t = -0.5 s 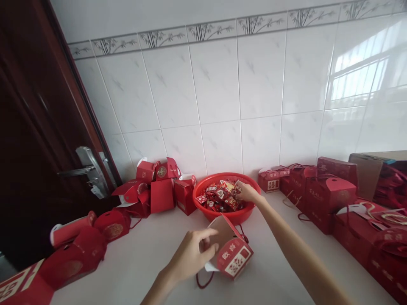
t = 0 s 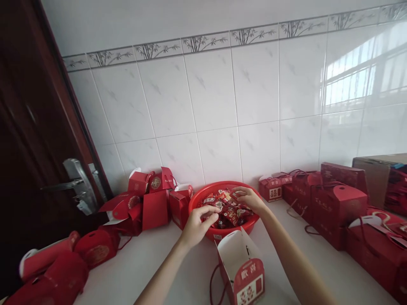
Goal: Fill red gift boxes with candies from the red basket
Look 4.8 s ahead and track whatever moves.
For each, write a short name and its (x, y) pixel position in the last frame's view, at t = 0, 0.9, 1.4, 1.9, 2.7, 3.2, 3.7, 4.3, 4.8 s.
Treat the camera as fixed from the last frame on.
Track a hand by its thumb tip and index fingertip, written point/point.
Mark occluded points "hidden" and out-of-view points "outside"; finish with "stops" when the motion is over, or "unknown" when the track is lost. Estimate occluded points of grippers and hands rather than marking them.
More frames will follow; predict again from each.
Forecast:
handful of wrapped candies: hidden hidden (241, 199) (245, 197) (249, 195) (240, 197) (242, 200) (235, 197) (235, 198)
left hand: (218, 214)/(221, 212) (231, 220)/(235, 217) (232, 214)/(231, 218) (218, 203)/(224, 198) (242, 211)/(239, 210) (227, 198)/(229, 204) (227, 213)/(232, 206) (233, 197)/(232, 194) (232, 196)/(232, 196)
right hand: (236, 199)/(232, 192) (241, 185)/(241, 187) (241, 205)/(243, 201) (239, 182)/(242, 188) (244, 178)/(249, 187) (236, 182)/(242, 191) (236, 185)/(240, 193) (230, 191)/(236, 196) (230, 190)/(235, 195)

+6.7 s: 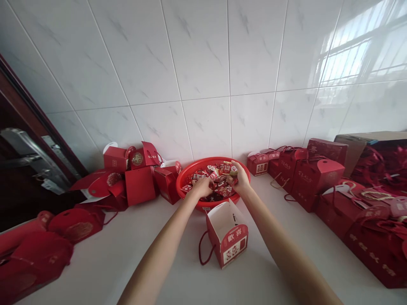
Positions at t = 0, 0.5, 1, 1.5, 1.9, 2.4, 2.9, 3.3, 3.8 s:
left hand: (209, 192)/(214, 187) (205, 174)/(210, 169) (215, 187)/(218, 184) (208, 169)/(210, 166) (211, 169)/(211, 166) (206, 168)/(206, 166) (201, 164)/(203, 162) (195, 172)/(197, 170) (201, 182)/(203, 172)
right hand: (230, 157)/(234, 169) (232, 156)/(233, 168) (231, 157)/(232, 168) (223, 164)/(230, 169) (220, 166)/(226, 169) (226, 162)/(220, 166) (221, 164)/(230, 170) stops

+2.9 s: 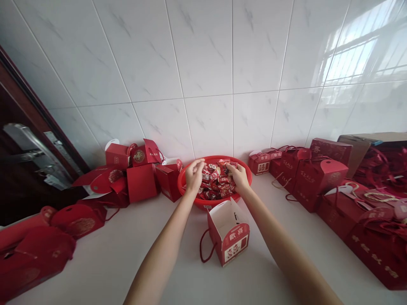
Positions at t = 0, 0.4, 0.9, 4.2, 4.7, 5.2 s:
handful of wrapped candies: (228, 172) (229, 170) (229, 171) (224, 232) stops
left hand: (203, 162)/(204, 161) (196, 170)/(199, 168) (202, 180)/(204, 171) unknown
right hand: (223, 163)/(231, 169) (226, 162)/(232, 168) (224, 162)/(234, 169) (244, 209)/(246, 213) (240, 217)/(239, 218) (239, 232)/(244, 242)

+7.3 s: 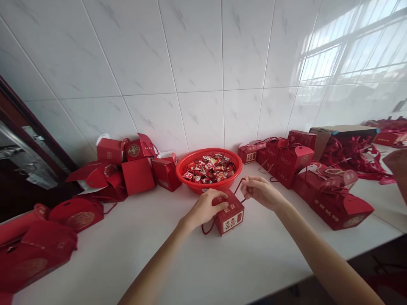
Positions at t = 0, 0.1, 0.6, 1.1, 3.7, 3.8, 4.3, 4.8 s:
red gift box with white double-happiness label: (228, 213) (229, 214) (227, 214) (225, 216) hidden (253, 159) stops
dark red gift box with gold emblem and cord handles: (41, 250) (41, 250) (41, 250) (41, 250) (41, 250) (41, 250) (40, 253) (87, 230)
left hand: (229, 203)/(229, 199) (229, 202)/(230, 199) (210, 208)/(214, 194) (221, 190)/(225, 177) (239, 247)/(247, 245) (238, 245)/(245, 243) (55, 214)/(40, 223) (80, 218)/(74, 227)
right hand: (241, 184)/(245, 191) (233, 193)/(235, 195) (228, 208)/(228, 205) (228, 197)/(227, 196) unknown

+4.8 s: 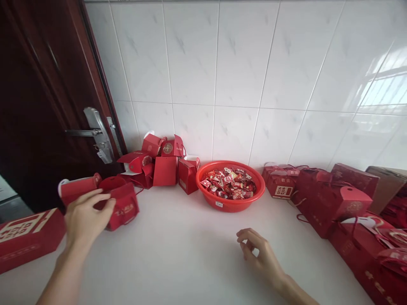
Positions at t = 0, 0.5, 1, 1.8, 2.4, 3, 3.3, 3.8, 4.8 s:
dark red gift box with gold emblem and cord handles: (120, 204) (236, 231) (233, 241) (219, 245) (221, 246) (221, 250) (221, 253) (221, 250) (218, 229)
left hand: (118, 193)/(113, 199) (226, 241)/(237, 245) (235, 216)/(235, 224) (213, 242)/(222, 219) (218, 209)/(217, 216) (217, 213)/(217, 215) (222, 226)/(224, 232) (220, 246)/(224, 217) (217, 218)/(218, 200)
right hand: (241, 242)/(239, 247) (256, 226)/(250, 219) (245, 233)/(239, 217) (244, 244)/(242, 234) (247, 241)/(242, 232) (236, 241)/(230, 236) (235, 234)/(228, 237) (232, 245)/(229, 225) (236, 201)/(235, 196)

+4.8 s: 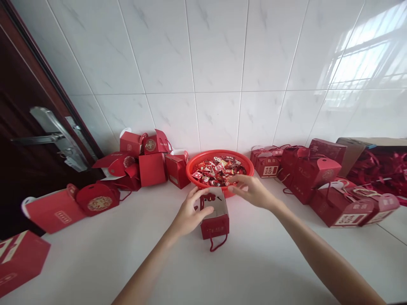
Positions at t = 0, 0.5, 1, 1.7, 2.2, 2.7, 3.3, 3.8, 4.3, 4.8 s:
handful of wrapped candies: hidden (226, 168) (240, 160) (240, 162) (234, 161) (231, 162) (233, 161) (240, 161) stops
left hand: (211, 207)/(211, 190) (199, 199)/(198, 189) (215, 173)/(220, 174) (218, 179)/(221, 179) (223, 162)/(225, 159) (221, 159)/(223, 157) (221, 166)/(222, 163) (224, 169)/(227, 167) (227, 182)/(229, 177) (212, 159)/(210, 156)
right hand: (228, 188)/(227, 183) (227, 170)/(225, 168) (237, 159)/(240, 157) (239, 158)/(238, 156) (232, 158)/(232, 158) (230, 159)/(229, 158) (232, 159)/(231, 157) (236, 154)/(238, 157) (240, 153)/(242, 155) (238, 155)/(236, 156)

